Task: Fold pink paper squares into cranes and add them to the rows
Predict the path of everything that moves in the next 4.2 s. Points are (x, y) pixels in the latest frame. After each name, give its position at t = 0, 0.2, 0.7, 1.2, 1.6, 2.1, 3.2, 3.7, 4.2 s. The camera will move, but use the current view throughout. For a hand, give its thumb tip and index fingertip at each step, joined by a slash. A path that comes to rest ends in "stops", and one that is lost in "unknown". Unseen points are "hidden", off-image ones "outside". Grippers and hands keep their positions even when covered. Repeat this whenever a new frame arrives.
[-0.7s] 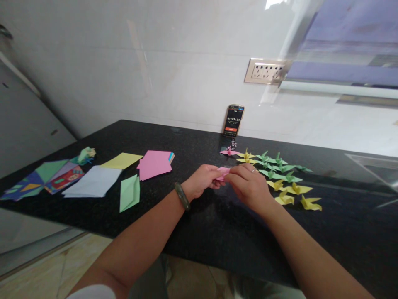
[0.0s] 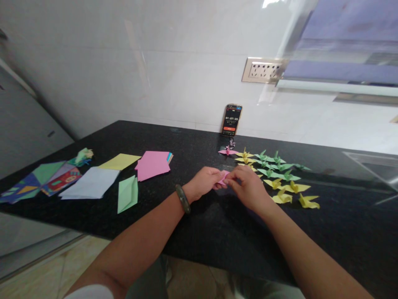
partly folded pink origami paper: (223, 178) (223, 177) (223, 177) (223, 177) (223, 172) (225, 168) (227, 170) (231, 170) (232, 172)
left hand: (230, 172)/(227, 183) (229, 172)/(227, 183) (230, 171)/(227, 183) (232, 179)/(227, 187) (230, 178)/(228, 182) (227, 174)/(225, 178) (230, 175)/(230, 183) (232, 177)/(230, 184) (232, 177)/(226, 165)
right hand: (227, 179)/(227, 183) (228, 178)/(228, 183) (227, 176)/(227, 182) (229, 177)/(230, 182) (235, 168)/(238, 167) (229, 171)/(235, 180) (231, 170)/(235, 180) (230, 171)/(236, 178) (236, 165)/(239, 177)

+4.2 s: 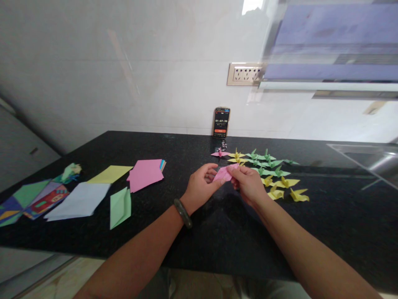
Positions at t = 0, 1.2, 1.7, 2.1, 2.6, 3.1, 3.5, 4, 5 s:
partly folded pink origami paper: (225, 174) (221, 183) (221, 184) (221, 183) (220, 181) (222, 182) (221, 183) (223, 186) (223, 179)
left hand: (225, 179)/(219, 167) (223, 178)/(222, 179) (224, 181)/(221, 181) (224, 179)/(221, 181) (224, 179)/(222, 180) (224, 179)/(221, 179) (220, 177)/(220, 182) (227, 184)/(224, 186) (225, 178)/(220, 177)
right hand: (228, 167)/(232, 178) (221, 178)/(221, 178) (228, 181)/(222, 182) (227, 179)/(220, 179) (223, 178)/(220, 178) (225, 177)/(223, 181) (224, 178)/(223, 183) (224, 174)/(222, 168) (224, 177)/(222, 177)

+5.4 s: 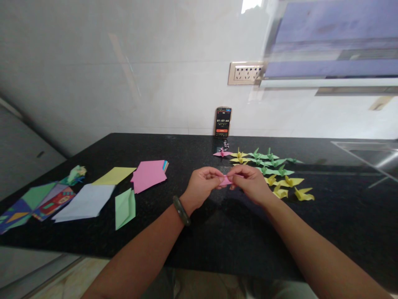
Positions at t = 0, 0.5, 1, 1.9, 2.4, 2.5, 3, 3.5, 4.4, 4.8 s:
partly folded pink origami paper: (225, 180) (226, 179) (223, 176) (224, 180) (222, 180) (221, 180) (224, 170) stops

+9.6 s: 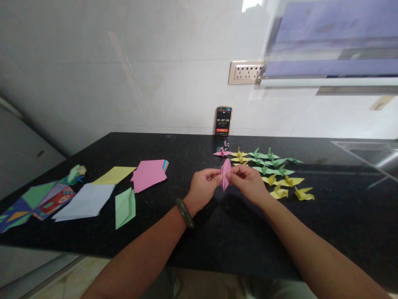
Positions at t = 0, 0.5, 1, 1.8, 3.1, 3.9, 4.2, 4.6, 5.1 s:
left hand: (226, 175)/(225, 173) (227, 177)/(228, 176) (224, 176)/(226, 173) (220, 174)/(221, 176) (223, 181)/(225, 179) (224, 179)/(218, 167) (220, 171)/(211, 167) (221, 172)/(222, 173) (221, 172)/(219, 174)

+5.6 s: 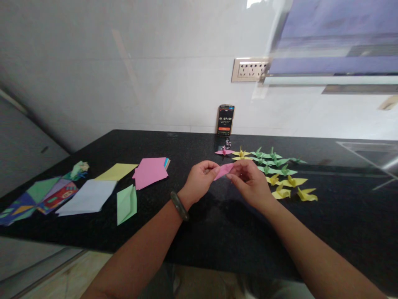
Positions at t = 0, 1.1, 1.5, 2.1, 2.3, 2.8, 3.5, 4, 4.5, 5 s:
left hand: (221, 169)/(221, 170) (227, 174)/(226, 171) (226, 175)/(226, 171) stops
right hand: (228, 175)/(229, 167) (229, 174)/(227, 178) (228, 174)/(226, 177) (228, 175)/(227, 177) (228, 175)/(227, 176) (228, 174)/(227, 176) (232, 173)/(231, 168) (225, 174)/(231, 183) (227, 172)/(230, 181) (231, 167)/(233, 181)

